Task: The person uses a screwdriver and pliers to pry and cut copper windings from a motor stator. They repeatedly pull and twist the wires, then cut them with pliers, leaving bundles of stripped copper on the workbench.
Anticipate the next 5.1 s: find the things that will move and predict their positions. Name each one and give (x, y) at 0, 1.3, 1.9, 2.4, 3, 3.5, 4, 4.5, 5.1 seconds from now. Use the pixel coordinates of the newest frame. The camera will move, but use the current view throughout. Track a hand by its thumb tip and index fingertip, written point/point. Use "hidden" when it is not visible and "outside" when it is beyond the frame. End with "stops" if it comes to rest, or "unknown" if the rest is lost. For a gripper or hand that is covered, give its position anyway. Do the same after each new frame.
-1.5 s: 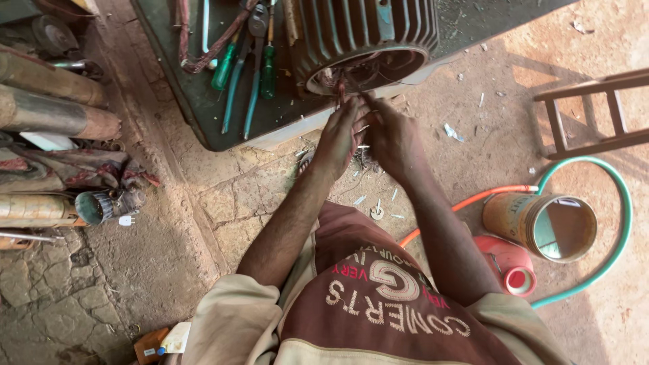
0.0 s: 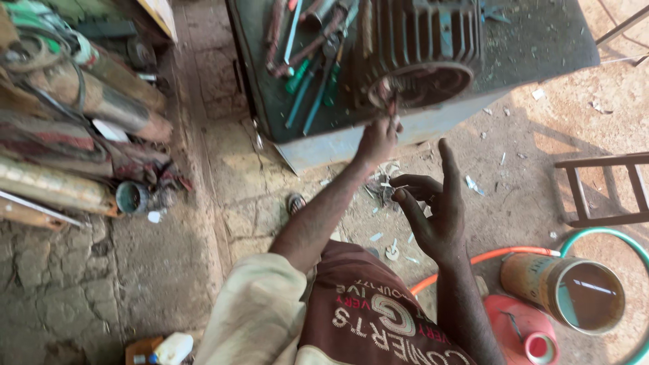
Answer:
blue-handled cutting pliers: (494, 14) (494, 14) (494, 14) (494, 14) (492, 23) outside (482, 185) (475, 196) (458, 170)
left hand: (398, 118)/(400, 123) (396, 128)/(394, 144) (403, 126)/(402, 143) (392, 135)/(393, 153) (394, 133)/(395, 150) (393, 134)/(395, 150) (395, 138)/(395, 155) (395, 133)/(395, 157) (396, 131)/(395, 149)
right hand: (399, 194)/(445, 144) (347, 144)/(354, 131) (458, 151)/(463, 140) (508, 27)/(518, 15) (502, 40)/(507, 26) outside (506, 167)/(494, 158) (549, 171)/(539, 163) (444, 179)/(443, 166)

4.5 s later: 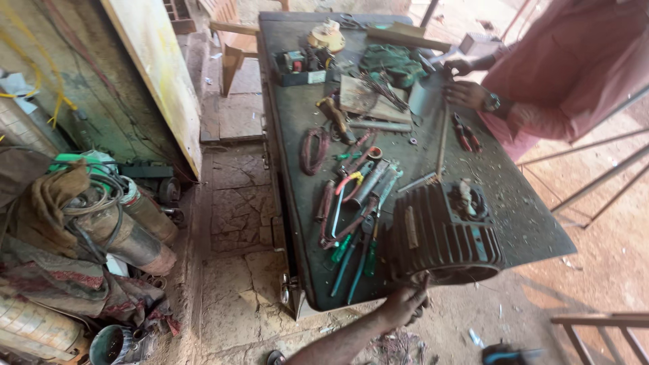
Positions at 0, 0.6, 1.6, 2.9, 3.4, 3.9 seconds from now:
blue-handled cutting pliers: (507, 356) (489, 329) (468, 280) (469, 272) (457, 277) (461, 286)
left hand: (421, 288)/(422, 310) (423, 287)/(421, 302) (424, 282)/(426, 296) (428, 285)/(428, 300) (427, 283)/(427, 294) (427, 284)/(423, 297)
right hand: (568, 333)/(554, 322) (478, 339)/(470, 323) (453, 298)/(450, 290) (456, 287)/(449, 287) (435, 289)/(434, 288) (449, 296)/(439, 291)

